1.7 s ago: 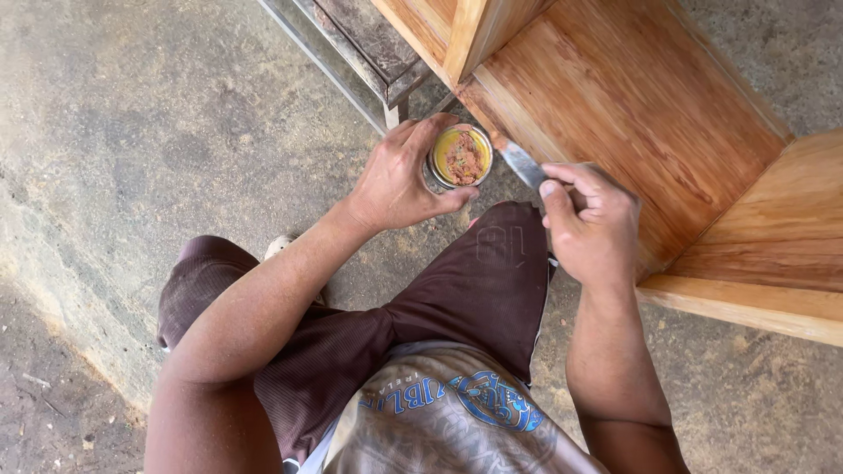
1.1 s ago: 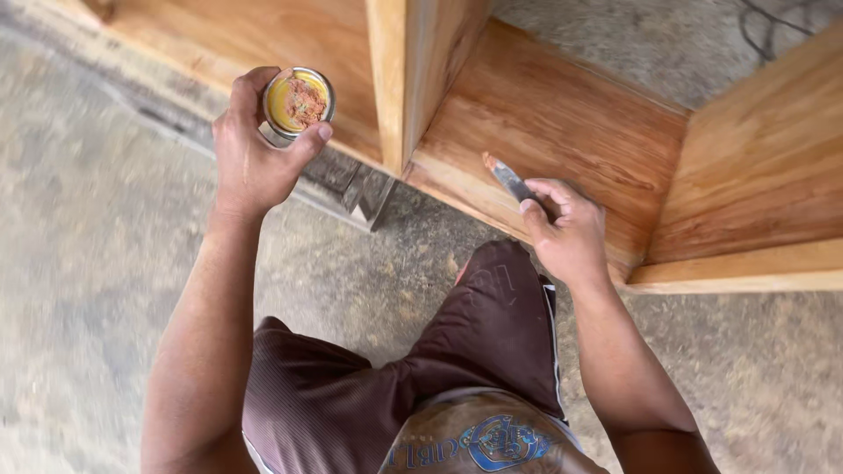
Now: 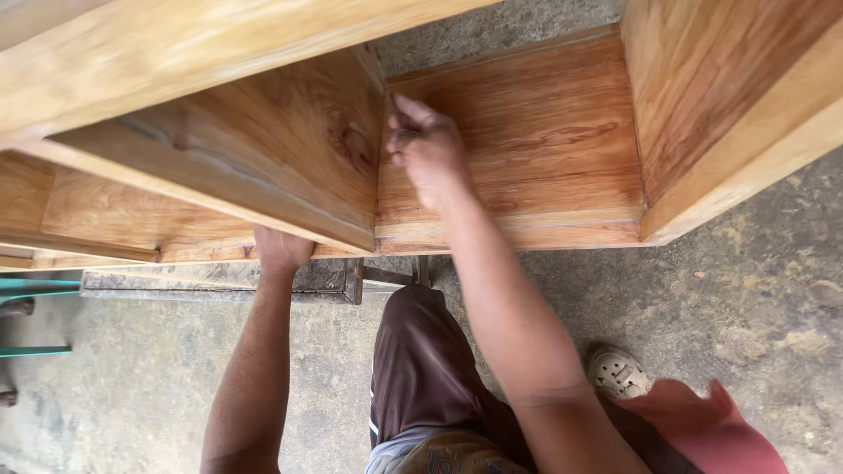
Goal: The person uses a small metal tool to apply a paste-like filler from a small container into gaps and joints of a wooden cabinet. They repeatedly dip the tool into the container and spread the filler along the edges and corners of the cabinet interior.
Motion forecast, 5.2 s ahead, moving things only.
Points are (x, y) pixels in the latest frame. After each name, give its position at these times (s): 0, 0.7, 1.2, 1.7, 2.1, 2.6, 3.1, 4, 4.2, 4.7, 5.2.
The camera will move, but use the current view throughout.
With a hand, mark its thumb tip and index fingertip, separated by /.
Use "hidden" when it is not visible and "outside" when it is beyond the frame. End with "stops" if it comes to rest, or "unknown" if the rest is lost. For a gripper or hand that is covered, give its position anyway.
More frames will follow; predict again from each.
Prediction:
small round tin of filler: hidden hidden hidden hidden hidden hidden hidden hidden hidden (287, 211) (305, 208)
small metal knife with dark handle: (406, 132) hidden hidden hidden hidden (373, 102) (364, 102) (380, 78) (362, 99) (390, 160) (474, 210)
left hand: (315, 211)/(307, 207) (314, 219)/(306, 213) (316, 219)/(307, 212) (316, 219)/(307, 212) (316, 219)/(303, 212) (312, 216)/(303, 215) (313, 216)/(306, 212) (310, 217)/(303, 210) (312, 217)/(301, 207) (320, 202)/(277, 195) (326, 217)/(287, 198)
right hand: (395, 143)/(394, 98) (361, 111)/(353, 94) (364, 113)/(354, 85) (374, 107)/(366, 82) (377, 102)/(370, 74) (375, 102)/(363, 92) (375, 116)/(359, 107) (377, 104)/(356, 88) (370, 106)/(352, 76) (398, 186)/(386, 141) (480, 236)/(469, 191)

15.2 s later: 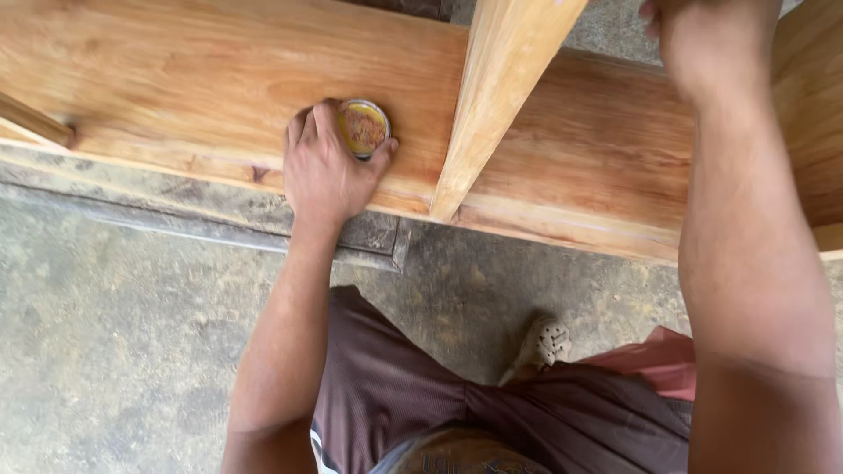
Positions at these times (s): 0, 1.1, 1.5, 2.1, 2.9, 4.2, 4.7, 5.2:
small round tin of filler: (362, 129) (360, 131) (311, 125) (581, 230) (581, 234) (578, 240) (575, 226) (573, 228)
small metal knife with dark handle: hidden (644, 398) (596, 339) (593, 310) (617, 297) (639, 297) (650, 296) (629, 299)
left hand: (391, 139)/(334, 100) (374, 161)/(344, 117) (354, 135)/(293, 107) (596, 266)/(580, 193) (585, 283)/(581, 207) (572, 286)/(589, 211) (568, 256)/(591, 188) (575, 263)/(579, 191)
right hand: outside/(645, 6) (649, 423)/(650, 397) (599, 346)/(592, 331) (598, 324)/(594, 307) (614, 320)/(623, 288) (640, 323)/(643, 300) (673, 322)/(660, 298) (645, 316)/(635, 287)

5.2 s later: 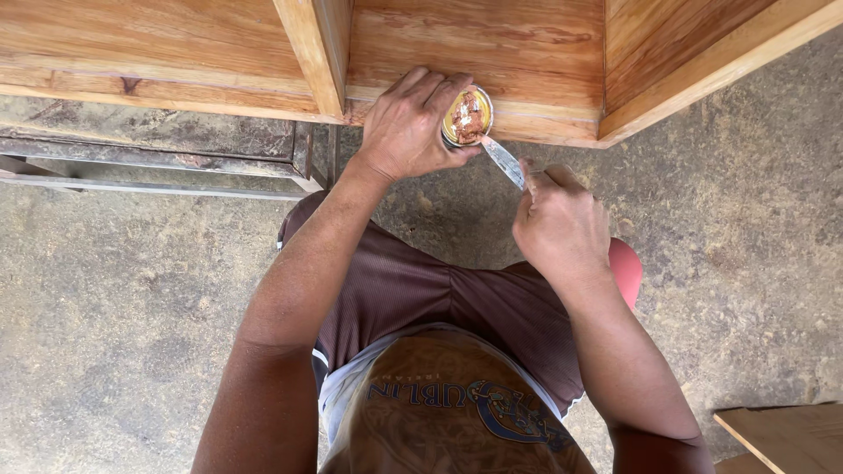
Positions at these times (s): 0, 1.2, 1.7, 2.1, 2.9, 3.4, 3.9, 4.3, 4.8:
small round tin of filler: (466, 116) (467, 118) (467, 118) (466, 108) (466, 87) (485, 162) (198, 83) (213, 68) (216, 75)
small metal knife with dark handle: (516, 175) (519, 135) (545, 140) (535, 232) (511, 224) (491, 224) (448, 237) (421, 256) (407, 219)
left hand: (474, 154)/(465, 74) (474, 159)/(466, 80) (474, 158)/(465, 79) (478, 146)/(465, 68) (488, 117)/(456, 50) (491, 189)/(486, 116) (224, 128)/(185, 50) (233, 113)/(203, 39) (234, 109)/(199, 48)
right hand: (531, 188)/(521, 163) (558, 168)/(530, 137) (570, 148)/(552, 138) (544, 241)/(539, 229) (517, 229)/(508, 219) (492, 220)/(485, 207) (449, 250)/(448, 234) (419, 273)/(423, 252) (409, 232)/(411, 218)

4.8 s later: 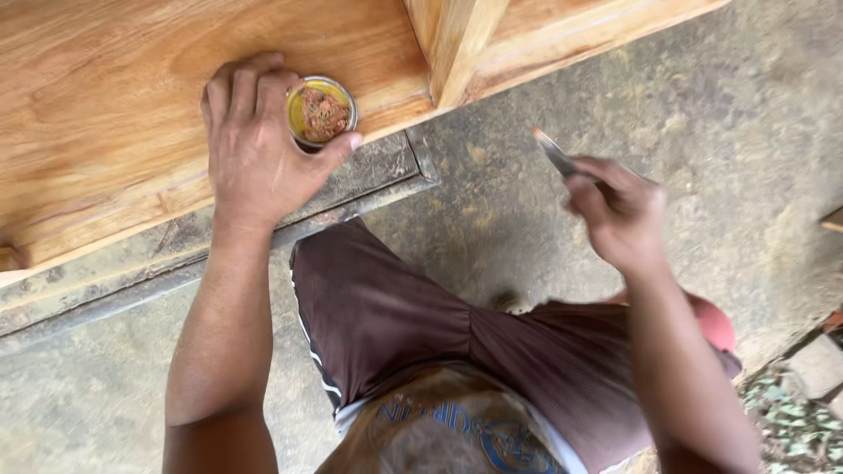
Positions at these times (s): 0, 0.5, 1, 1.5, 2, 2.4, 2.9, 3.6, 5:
small round tin of filler: (321, 112) (315, 91) (312, 89) (315, 92) (317, 91) (320, 79) (314, 93) stops
small metal knife with dark handle: (566, 166) (496, 125) (496, 103) (486, 123) (470, 122) (482, 110) (478, 118) (463, 119) (479, 130)
left hand: (354, 140)/(290, 90) (353, 111)/(286, 78) (348, 113)/(285, 80) (350, 114)/(284, 81) (356, 110)/(288, 82) (356, 103)/(286, 76) (351, 113)/(284, 85) stops
right hand: (576, 178)/(570, 162) (492, 137)/(496, 119) (490, 115)/(501, 104) (480, 133)/(489, 113) (472, 133)/(481, 114) (481, 126)/(487, 108) (477, 134)/(486, 116) (472, 131)/(472, 112) (491, 145)/(484, 121)

